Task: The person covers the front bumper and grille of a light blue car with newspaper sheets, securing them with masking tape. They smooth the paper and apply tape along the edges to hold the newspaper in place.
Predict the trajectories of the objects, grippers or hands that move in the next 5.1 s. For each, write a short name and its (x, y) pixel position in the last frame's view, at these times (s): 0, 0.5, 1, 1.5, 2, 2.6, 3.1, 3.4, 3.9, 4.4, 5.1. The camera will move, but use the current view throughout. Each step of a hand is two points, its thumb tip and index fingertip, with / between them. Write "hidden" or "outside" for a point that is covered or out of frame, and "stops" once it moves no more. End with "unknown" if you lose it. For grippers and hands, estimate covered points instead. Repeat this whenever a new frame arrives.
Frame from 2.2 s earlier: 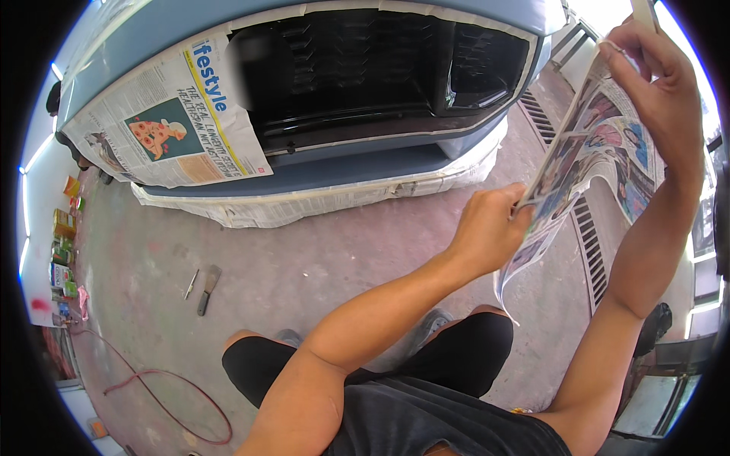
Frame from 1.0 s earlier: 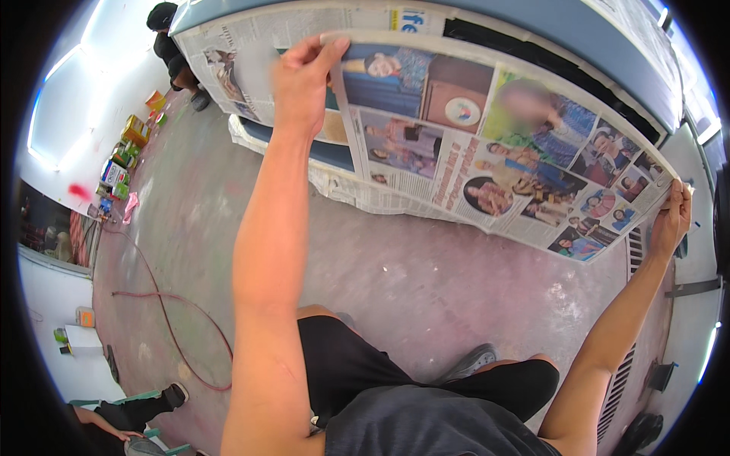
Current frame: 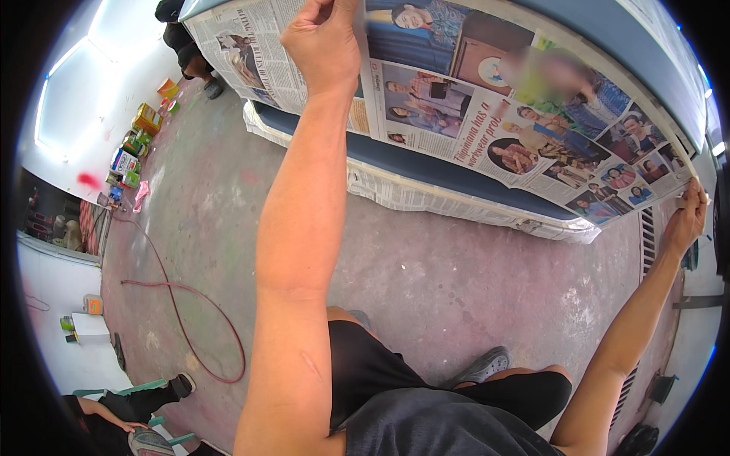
newspaper sheet with colour photos: (508, 114) (507, 112) (506, 113) (509, 114) (521, 118) (525, 117) (530, 116) (529, 116) (547, 112) (551, 118) (545, 115)
roll of masking tape: (704, 199) (705, 198) (705, 198) (706, 198) (708, 195) (708, 189) (705, 175) (704, 174) (702, 171) (703, 177) (704, 179)
left hand: outside outside outside outside/(337, 1) (500, 74)/(459, 11) (518, 61)/outside (543, 69)/(502, 5) (570, 81)/(521, 12) (594, 100)/(560, 31) (617, 119)/(592, 51) unknown
right hand: (695, 185)/(691, 179) (697, 185)/(693, 178) (694, 186)/(692, 178) (695, 185)/(693, 178) (696, 181)/(695, 175) (692, 171)/(691, 166) (688, 154)/(686, 152) (686, 153)/(685, 149) (683, 149)/(682, 146) (685, 155)/(683, 151) (686, 159)/(684, 154)

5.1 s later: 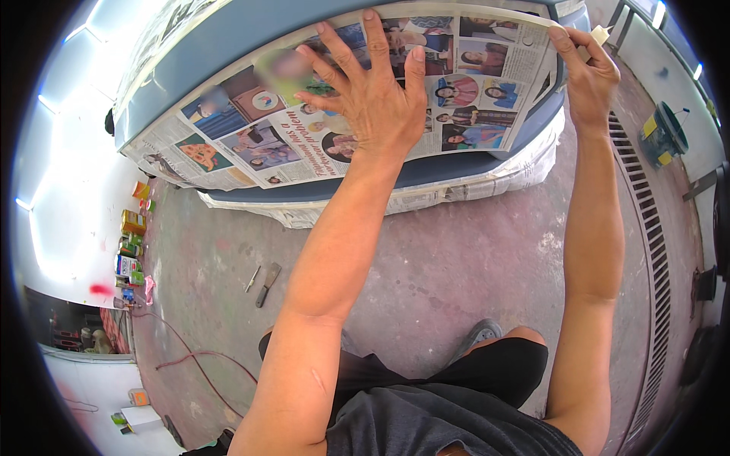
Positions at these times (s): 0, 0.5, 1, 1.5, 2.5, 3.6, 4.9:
newspaper sheet with colour photos: (348, 105) (353, 101) (343, 120) (350, 104) (351, 93) (377, 79) (388, 75)
roll of masking tape: (598, 36) (596, 33) (595, 31) (595, 31) (593, 34) (581, 34) (581, 36)
right hand: (552, 31)/(553, 28) (549, 29)/(550, 26) (548, 28)/(549, 26) (547, 25)/(548, 25) (537, 12)/(540, 14) (525, 7)/(529, 12) (529, 2)/(529, 11)

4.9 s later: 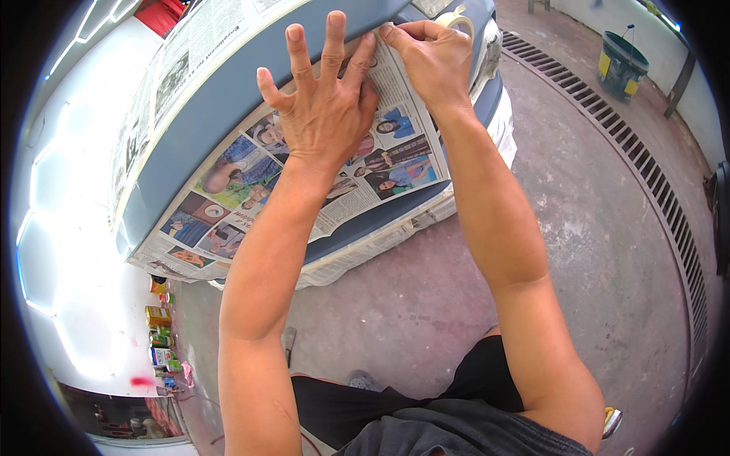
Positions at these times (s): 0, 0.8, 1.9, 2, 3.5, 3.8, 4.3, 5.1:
roll of masking tape: (453, 30) (460, 33) (472, 46) (471, 45) (497, 89) (492, 104) (466, 65) (462, 56)
left hand: (361, 82)/(369, 43) (368, 76)/(381, 36) (371, 81)/(381, 37) (371, 79)/(381, 37) (366, 75)/(388, 36) (370, 73)/(390, 34) (366, 72)/(383, 37) (364, 65)/(376, 42)
right hand: (383, 29)/(394, 34) (393, 31)/(397, 29) (400, 46)/(394, 35) (400, 44)/(394, 34) (446, 67)/(441, 57) (442, 83)/(440, 75) (409, 52)/(399, 38) (387, 41)/(393, 33)

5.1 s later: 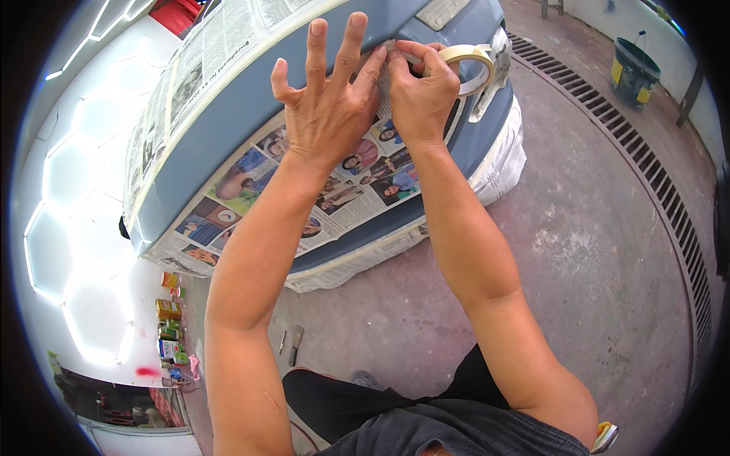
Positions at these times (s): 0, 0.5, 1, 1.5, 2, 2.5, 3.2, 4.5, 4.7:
newspaper sheet with colour photos: (294, 169) (292, 169) (294, 171) (295, 169) (296, 176) (282, 181) (292, 187) (285, 200) (290, 196)
roll of masking tape: (463, 71) (468, 67) (474, 77) (470, 69) (519, 121) (505, 97) (530, 92) stops
left hand: (368, 80)/(380, 58) (371, 82)/(379, 51) (368, 85)/(381, 58) (370, 87)/(383, 53) (374, 92)/(391, 53) (378, 149)/(392, 100) (210, 221)/(185, 221) (202, 216)/(181, 217) (201, 217)/(181, 217)
right hand: (390, 57)/(396, 49) (391, 56)/(394, 47) (411, 75)/(400, 54) (409, 73)/(394, 47) (467, 97)/(460, 70) (472, 87)/(485, 62) (509, 74)/(511, 52) (512, 73)/(513, 55) (518, 72)/(519, 53)

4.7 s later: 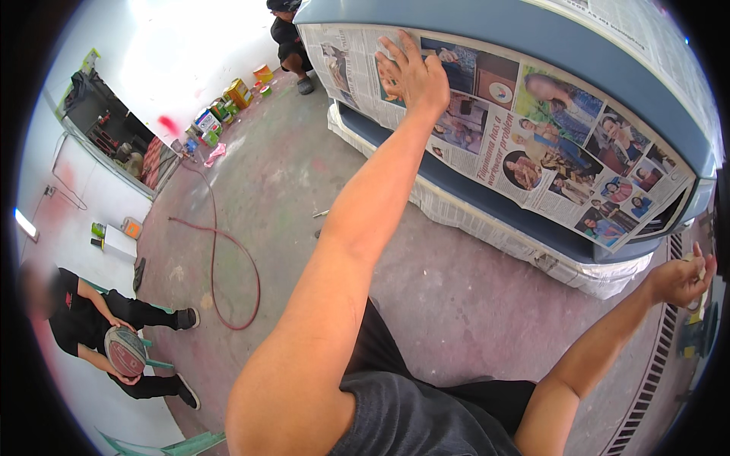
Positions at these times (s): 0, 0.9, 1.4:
roll of masking tape: (697, 274) (691, 257) (688, 265)
left hand: (428, 54)/(398, 33) (440, 56)/(409, 37) (374, 61)/(347, 58)

